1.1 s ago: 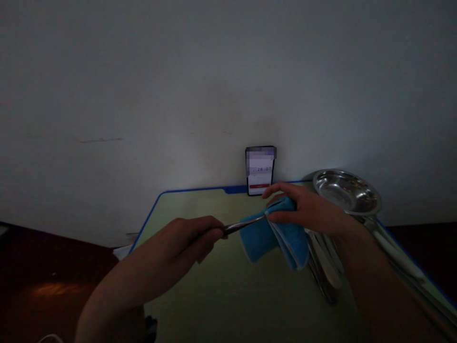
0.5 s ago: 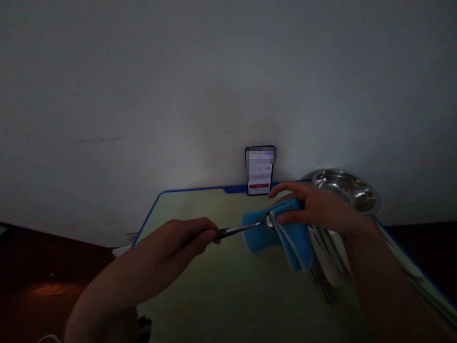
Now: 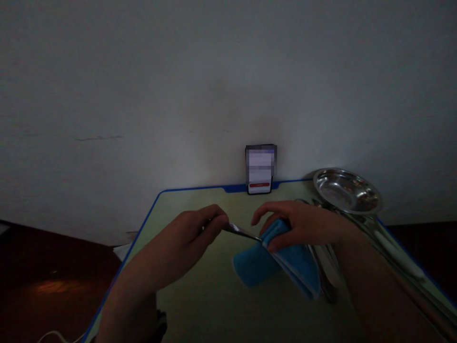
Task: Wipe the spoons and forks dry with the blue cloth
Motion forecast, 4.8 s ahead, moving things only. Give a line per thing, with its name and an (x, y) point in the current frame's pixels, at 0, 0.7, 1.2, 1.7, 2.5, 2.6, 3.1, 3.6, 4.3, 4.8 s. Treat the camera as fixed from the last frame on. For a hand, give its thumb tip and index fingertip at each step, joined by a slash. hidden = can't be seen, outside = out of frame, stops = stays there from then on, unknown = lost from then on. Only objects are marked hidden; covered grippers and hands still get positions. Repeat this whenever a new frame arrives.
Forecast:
blue cloth: (276, 257) (268, 260) (266, 259) (263, 259) (262, 261) (262, 261) (260, 260) (256, 255) (254, 251) (253, 251)
metal spoon: (250, 235) (247, 237) (245, 238) (243, 233) (243, 234) (243, 234) (242, 234) (240, 232) stops
left hand: (230, 223)/(231, 233) (237, 224)/(236, 238) (239, 226)/(237, 239) (245, 237)/(242, 240) (246, 242)/(242, 243) (245, 241)/(242, 242) (243, 240)/(240, 241) (241, 238)/(234, 241) (240, 236)/(232, 242) (242, 237)/(237, 245)
right hand: (273, 255)/(253, 225) (261, 257)/(249, 226) (256, 256)/(247, 223) (253, 256)/(245, 222) (251, 257)/(244, 224) (251, 257)/(244, 224) (250, 257)/(244, 223) (253, 253)/(246, 227) (256, 247)/(244, 234) (253, 248)/(247, 223)

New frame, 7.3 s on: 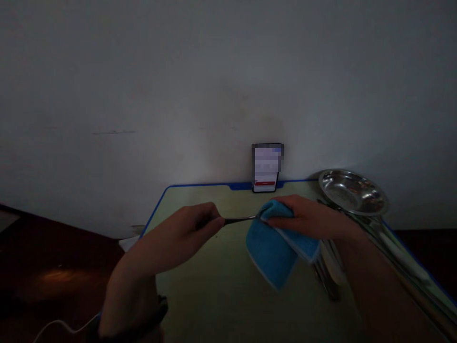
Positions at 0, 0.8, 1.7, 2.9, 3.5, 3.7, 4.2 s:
blue cloth: (277, 243) (258, 221) (267, 194) (250, 210) (236, 219) stops
metal spoon: (245, 219) (249, 208) (272, 203) (250, 225) (234, 226) (233, 225) hidden
left hand: (227, 220)/(219, 232) (249, 212)/(242, 232) (269, 205)/(266, 228) (256, 229)/(252, 245) (233, 235)/(237, 241) (232, 233)/(235, 241) (234, 236)/(230, 252)
right hand: (270, 223)/(266, 219) (258, 191)/(255, 188) (281, 176)/(277, 198) (264, 188)/(261, 195) (243, 211)/(244, 211) (243, 214)/(245, 209) (255, 202)/(248, 215)

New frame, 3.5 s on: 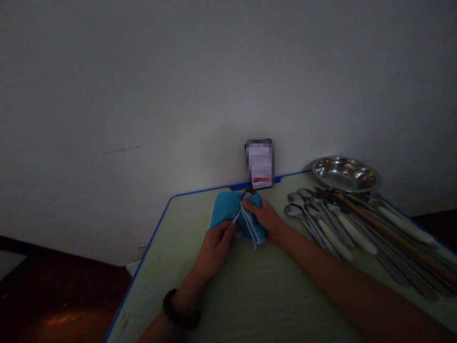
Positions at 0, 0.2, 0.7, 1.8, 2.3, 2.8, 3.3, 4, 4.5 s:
blue cloth: (237, 212) (238, 212) (238, 216) (237, 211) (236, 214) (244, 204) (240, 205) (242, 204) (238, 207)
metal spoon: (236, 217) (236, 217) hidden (236, 215) (231, 216) (240, 223) (250, 207) (237, 219) (234, 207)
left hand: (236, 224)/(241, 233) (235, 224)/(239, 234) (237, 226)/(235, 243) (226, 217)/(230, 225) (217, 215)/(221, 224) (233, 226)/(239, 220) (239, 227)/(239, 234) (227, 230)/(223, 243) (213, 210)/(222, 211)
right hand: (243, 202)/(244, 204) (243, 203)/(245, 201) (253, 193)/(249, 208) (242, 206)/(245, 205) (243, 200)/(241, 204) (259, 189)/(247, 192) (250, 192)/(247, 198) (255, 190)/(252, 194) (245, 197)/(246, 197)

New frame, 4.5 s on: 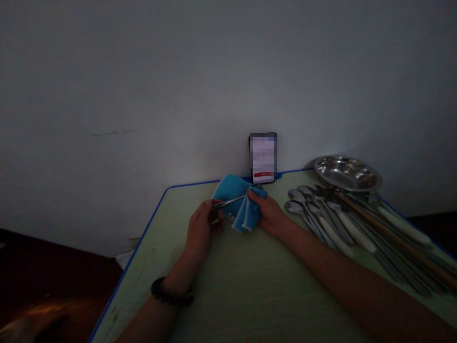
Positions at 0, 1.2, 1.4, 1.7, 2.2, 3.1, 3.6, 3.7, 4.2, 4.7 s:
blue cloth: (239, 201) (243, 199) (242, 200) (242, 198) (243, 199) (246, 206) (247, 249) (247, 249) (276, 239) (285, 243)
metal spoon: (235, 200) (253, 205) (252, 205) (250, 203) (235, 212) (254, 203) (241, 221) (241, 222) (237, 209) (251, 217)
left hand: (213, 202)/(222, 204) (247, 233)/(225, 221) (246, 232)/(226, 223) (237, 218)/(235, 221) (221, 221)/(218, 235) (227, 213)/(224, 217) (226, 209)/(228, 215) (227, 210)/(227, 222) (205, 202)/(208, 214) (221, 214)/(215, 232)
right hand: (247, 191)/(247, 190) (257, 182)/(247, 187) (257, 182)/(248, 187) (259, 182)/(249, 186) (260, 182)/(253, 187) (255, 184)/(250, 191) (230, 224)/(245, 233) (231, 222)/(245, 231) (253, 218)/(272, 221) (258, 225)/(276, 226)

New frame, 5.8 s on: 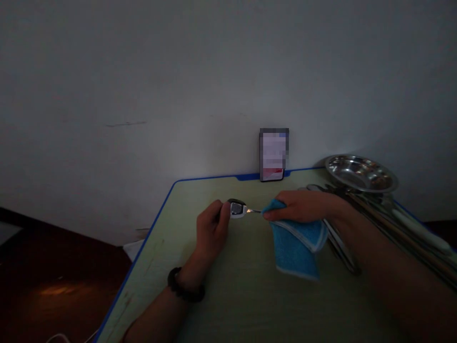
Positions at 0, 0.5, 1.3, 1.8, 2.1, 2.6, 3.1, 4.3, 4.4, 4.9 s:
blue cloth: (296, 238) (309, 231) (286, 247) (294, 238) (288, 246) (276, 254) (268, 194) (261, 188) (260, 189) (254, 199)
metal spoon: (258, 212) (252, 205) (251, 214) (243, 201) (235, 202) (218, 195) (231, 200) (240, 204) (240, 206) (244, 214)
left hand: (227, 204)/(224, 222) (218, 199)/(222, 212) (232, 207)/(227, 223) (212, 191)/(220, 199) (218, 194)/(224, 198) (226, 198)/(233, 202) (233, 205)/(236, 217) (241, 211)/(242, 223) (242, 212)/(244, 225) (245, 216)/(246, 229)
right hand: (266, 219)/(283, 222) (281, 211)/(300, 214) (255, 225)/(278, 228) (266, 214)/(286, 219) (259, 222)/(281, 224) (249, 225)/(269, 229) (277, 162)/(262, 174) (276, 161)/(257, 170) (276, 161)/(256, 169) (257, 192)/(252, 186)

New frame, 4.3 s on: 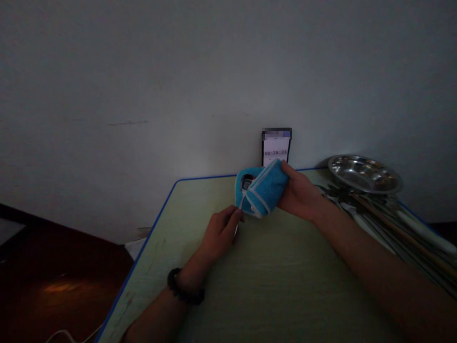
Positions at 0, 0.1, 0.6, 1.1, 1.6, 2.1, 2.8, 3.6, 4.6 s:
blue cloth: (263, 189) (262, 190) (256, 199) (257, 199) (273, 182) (274, 199) (253, 189) (261, 188) (261, 188)
metal spoon: (241, 204) (241, 207) (246, 215) (241, 210) (242, 205) (253, 220) (247, 221) (250, 216) (250, 216)
left hand: (242, 212)/(244, 223) (243, 213)/(245, 225) (246, 217)/(248, 230) (243, 211)/(244, 224) (241, 211)/(244, 223) (251, 224)/(252, 238) (248, 217)/(250, 228) (253, 219)/(250, 233) (254, 219)/(249, 237)
right hand: (278, 161)/(258, 170) (278, 161)/(258, 169) (259, 192)/(253, 186) (262, 181)/(264, 174) (285, 159)/(287, 163) (269, 178)/(279, 159) (250, 194)/(257, 196) (264, 186)/(256, 194) (260, 189)/(254, 195)

